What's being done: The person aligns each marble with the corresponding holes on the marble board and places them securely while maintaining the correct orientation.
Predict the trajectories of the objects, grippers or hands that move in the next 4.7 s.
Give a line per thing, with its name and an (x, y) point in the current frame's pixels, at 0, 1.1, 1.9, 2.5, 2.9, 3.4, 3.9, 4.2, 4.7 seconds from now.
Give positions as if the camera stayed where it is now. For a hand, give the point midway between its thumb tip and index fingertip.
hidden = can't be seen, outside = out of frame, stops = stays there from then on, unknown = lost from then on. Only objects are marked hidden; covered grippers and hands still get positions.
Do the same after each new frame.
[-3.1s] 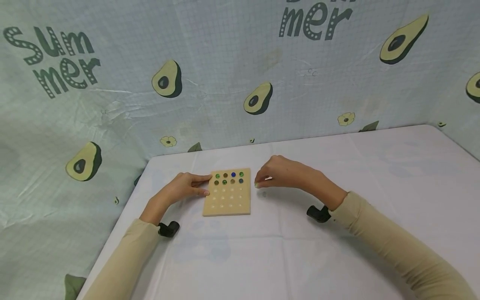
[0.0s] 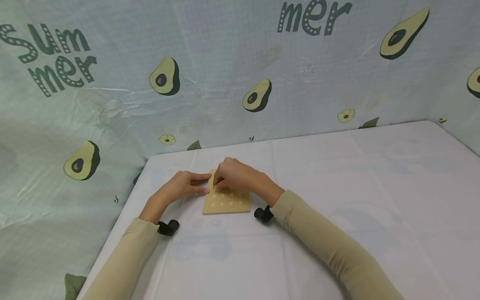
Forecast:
clear whitish glass marble: (263, 192) (263, 192) (263, 192) (263, 192) (263, 192) (259, 187) (253, 185) (248, 185) (245, 184)
right hand: (211, 188) (211, 189) (243, 190) (261, 193) (260, 194) (257, 189) (251, 187) (246, 188) (242, 187)

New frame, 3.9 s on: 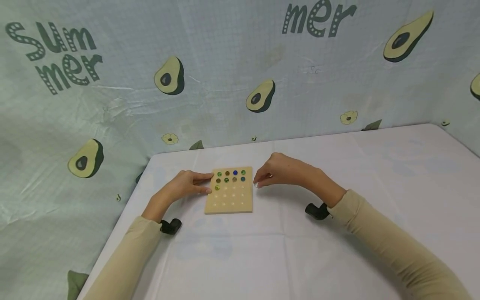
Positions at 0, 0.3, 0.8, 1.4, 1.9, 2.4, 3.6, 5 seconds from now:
clear whitish glass marble: (256, 185) (252, 185) (248, 184) (244, 185) (243, 184) (238, 183) (232, 185) (226, 187)
right hand: (254, 187) (249, 188) (245, 187) (241, 187) (240, 187) (235, 186) (229, 187) (222, 187)

